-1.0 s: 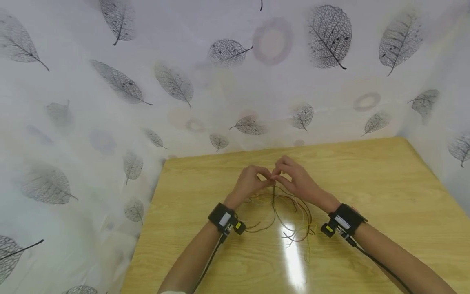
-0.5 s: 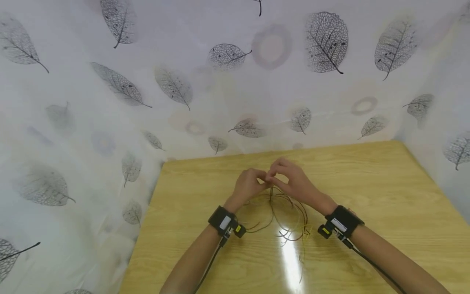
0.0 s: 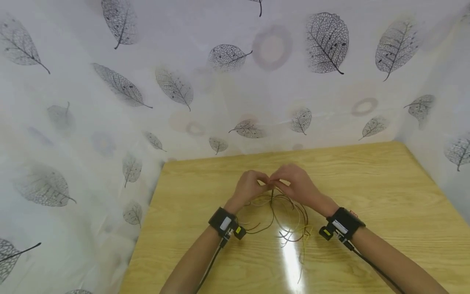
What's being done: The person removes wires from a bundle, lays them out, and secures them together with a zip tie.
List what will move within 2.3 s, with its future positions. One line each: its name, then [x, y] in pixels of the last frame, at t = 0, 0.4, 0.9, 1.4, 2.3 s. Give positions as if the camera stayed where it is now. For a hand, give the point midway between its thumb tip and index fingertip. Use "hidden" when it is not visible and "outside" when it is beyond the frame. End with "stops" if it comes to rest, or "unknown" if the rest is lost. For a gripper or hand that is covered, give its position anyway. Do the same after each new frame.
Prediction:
left hand: [274, 186] [275, 188] [274, 190] [276, 196] [275, 202]
right hand: [271, 183] [272, 181] [271, 179] [270, 173] [271, 165]

